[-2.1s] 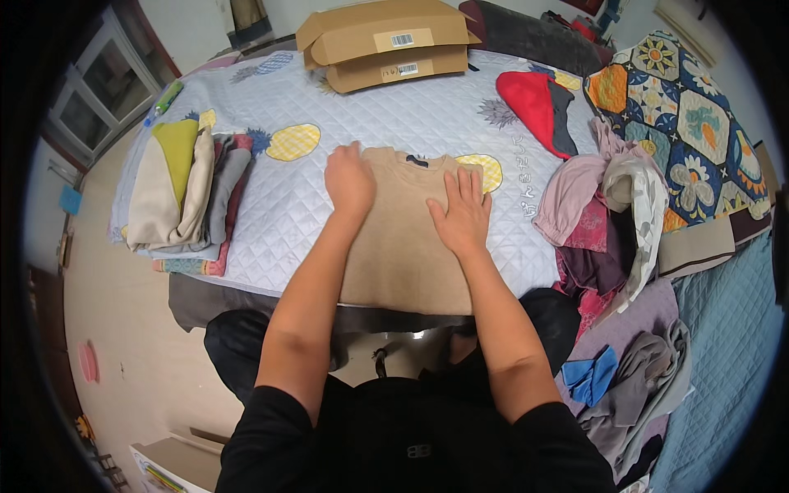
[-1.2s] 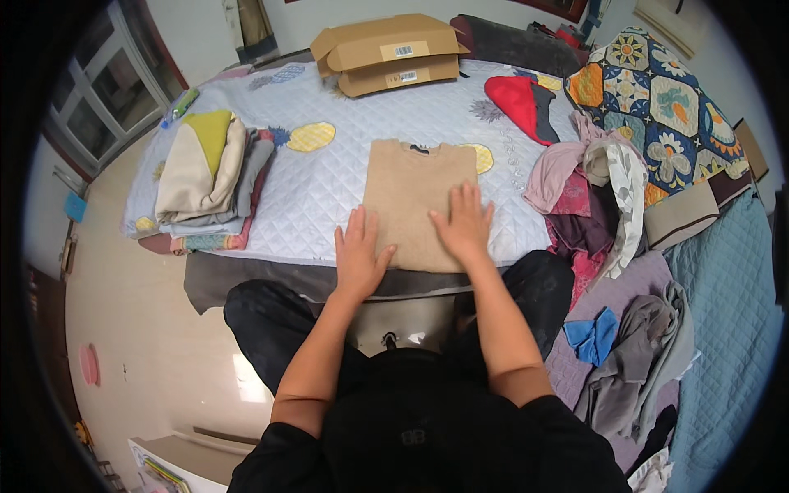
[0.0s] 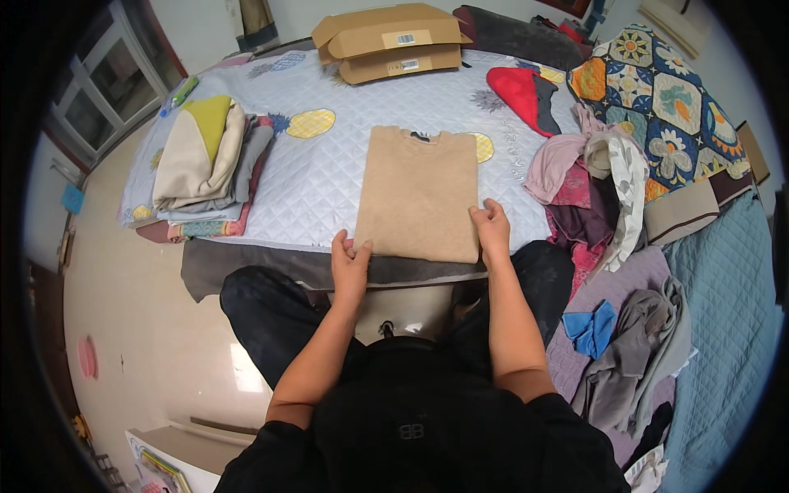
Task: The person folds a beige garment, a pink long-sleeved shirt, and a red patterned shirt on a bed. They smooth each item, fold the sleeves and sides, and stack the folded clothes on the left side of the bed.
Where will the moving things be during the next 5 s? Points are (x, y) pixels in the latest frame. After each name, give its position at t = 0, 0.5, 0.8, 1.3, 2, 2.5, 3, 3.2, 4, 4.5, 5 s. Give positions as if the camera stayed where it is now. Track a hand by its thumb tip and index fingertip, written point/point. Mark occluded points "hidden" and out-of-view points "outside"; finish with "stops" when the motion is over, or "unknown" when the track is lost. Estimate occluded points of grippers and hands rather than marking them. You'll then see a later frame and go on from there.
beige sweater: (419, 195) (400, 202) (403, 201) (401, 199) (266, 128) (199, 151) (181, 158) (177, 156) (194, 154) stops
left hand: (366, 241)/(347, 231) (334, 217)/(338, 214) (364, 232)/(366, 224) (368, 228)/(365, 221) (216, 165)/(211, 151) (170, 180)/(164, 181) (147, 192)/(142, 197) (163, 171)/(140, 169) (189, 180)/(170, 167) (216, 164)/(207, 151) (331, 191)/(331, 174)
right hand: (471, 208)/(484, 201) (440, 226)/(435, 219) (471, 194)/(451, 191) (471, 165)/(445, 158) (354, 39)/(311, 38) (248, 99)/(240, 107) (176, 172)/(174, 141) (175, 181)/(172, 157) (229, 161)/(232, 133) (356, 207)/(361, 179) (522, 196)/(530, 178)

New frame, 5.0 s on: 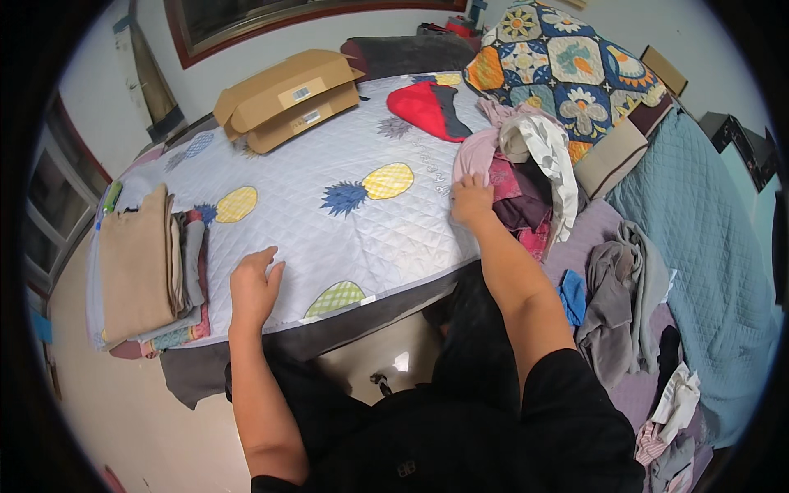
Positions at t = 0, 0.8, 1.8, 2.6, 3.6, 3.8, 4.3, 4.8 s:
pink long-sleeved shirt: (476, 157) (420, 163) (405, 180) (359, 209) (358, 212) (354, 214) (340, 220) (325, 222)
white and gray patterned garment: (549, 150) (549, 150) (516, 138) (497, 132) stops
red patterned shirt with dark purple lining: (521, 206) (521, 206) (521, 206) (485, 230) (523, 182) stops
left hand: (279, 268)/(273, 251) (344, 279)/(324, 228) (213, 248)/(227, 242) (308, 269)/(295, 235) (292, 266)/(295, 262) (276, 261)/(276, 256) (274, 248)/(271, 229) (315, 272)/(320, 241)
right hand: (457, 208)/(460, 188) (363, 212)/(353, 201) (479, 158)/(508, 143) (464, 226)/(451, 208) (483, 151)/(473, 143) (508, 151)/(497, 142) (493, 157)/(488, 141) (377, 219)/(369, 212)

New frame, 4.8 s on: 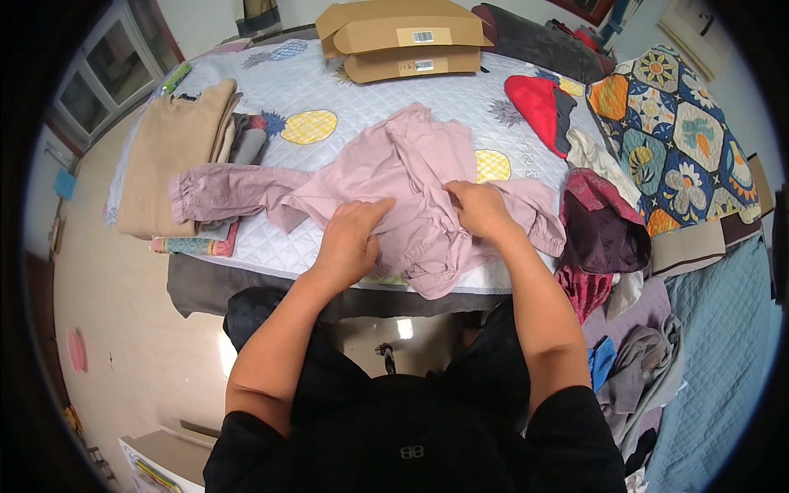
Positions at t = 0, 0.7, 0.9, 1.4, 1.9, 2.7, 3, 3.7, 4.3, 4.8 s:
pink long-sleeved shirt: (404, 191) (427, 194) (428, 198) (427, 201) (415, 199) (397, 156) (408, 161) (418, 163) stops
left hand: (371, 240)/(390, 209) (338, 261)/(335, 264) (342, 255)/(340, 245) (351, 196)/(354, 194) (369, 213)/(367, 211) (295, 150)/(283, 127) (354, 262)/(365, 218) (280, 196)/(284, 196) (418, 281)/(432, 245) (430, 300)/(447, 276)
right hand: (456, 204)/(450, 192) (561, 204)/(564, 209) (551, 188)/(565, 179) (525, 210)/(524, 195) (450, 125)/(463, 102) (467, 66)/(485, 63) (504, 152)/(521, 123) (509, 265)/(497, 260) (450, 292)/(436, 280) (533, 201)/(528, 185)

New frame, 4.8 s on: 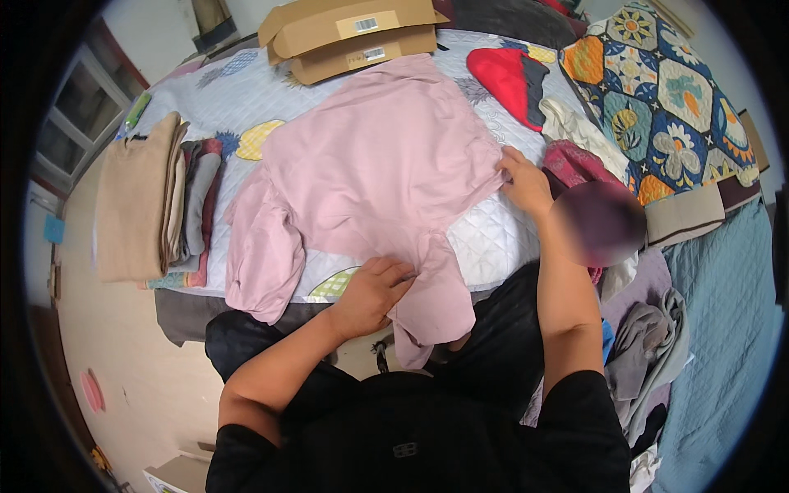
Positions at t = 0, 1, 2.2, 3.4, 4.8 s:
pink long-sleeved shirt: (376, 163) (378, 187) (369, 178) (371, 170) (356, 169)
left hand: (401, 307)/(416, 281) (351, 284)/(365, 273) (321, 224)/(327, 219) (338, 236)/(330, 228) (305, 263)/(303, 234)
right hand: (508, 183)/(501, 166) (539, 196)/(534, 190) (453, 294)/(474, 292) (491, 201)/(501, 197) (512, 147)/(519, 155)

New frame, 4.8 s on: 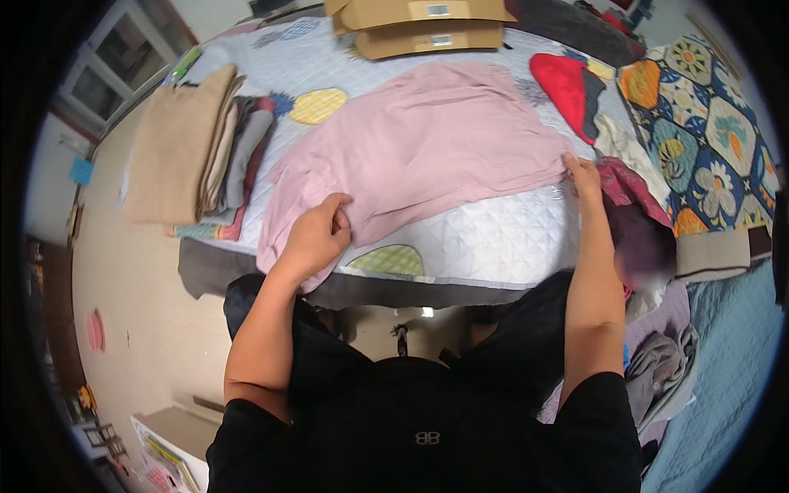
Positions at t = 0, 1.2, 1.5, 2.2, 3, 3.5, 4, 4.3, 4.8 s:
pink long-sleeved shirt: (413, 148) (436, 170) (439, 173) (410, 173) (398, 176) (394, 175) (380, 182) (385, 171) (395, 183)
left hand: (348, 232)/(351, 203) (376, 233)/(357, 225) (369, 224)/(362, 224) (334, 215)/(320, 205) (257, 187)/(258, 165) (357, 188)/(359, 162) (364, 206)/(364, 180) (365, 195)/(364, 165) (337, 139)/(362, 141)
right hand: (566, 156)/(571, 164) (579, 201)/(585, 207) (585, 198)/(587, 198) (506, 203)/(525, 174) (510, 198)/(527, 172) (458, 123)/(462, 110) (324, 122)/(327, 120) (379, 12)/(385, 15) (366, 264)/(368, 252)

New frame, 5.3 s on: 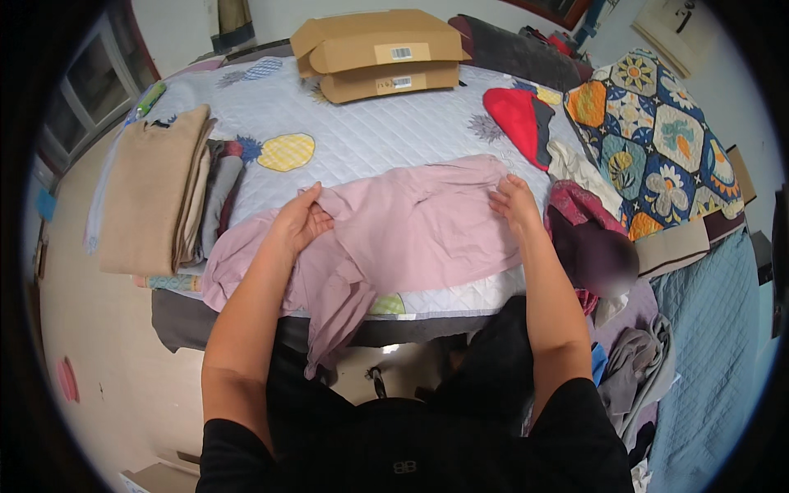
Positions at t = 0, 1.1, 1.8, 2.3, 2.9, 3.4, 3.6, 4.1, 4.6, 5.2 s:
pink long-sleeved shirt: (397, 230) (381, 232) (372, 240) (374, 238) (382, 235) (381, 240) (376, 237) (387, 239) (394, 232) (394, 232)
left hand: (317, 182)/(325, 192) (316, 193)/(302, 177) (331, 245)/(342, 240) (318, 237)/(327, 245) (332, 247)/(338, 245) (314, 217)/(328, 230) (315, 210)/(319, 206) (354, 244)/(348, 207) (358, 258)/(347, 225) (359, 268)/(348, 266)
right hand: (498, 179)/(502, 173) (470, 188)/(480, 159) (384, 333)/(372, 310) (357, 345)/(352, 340) (364, 334)/(352, 329) (440, 233)/(421, 233) (477, 208)/(469, 204) (482, 181)/(479, 179) (482, 196)/(486, 191) (527, 222)/(531, 215)

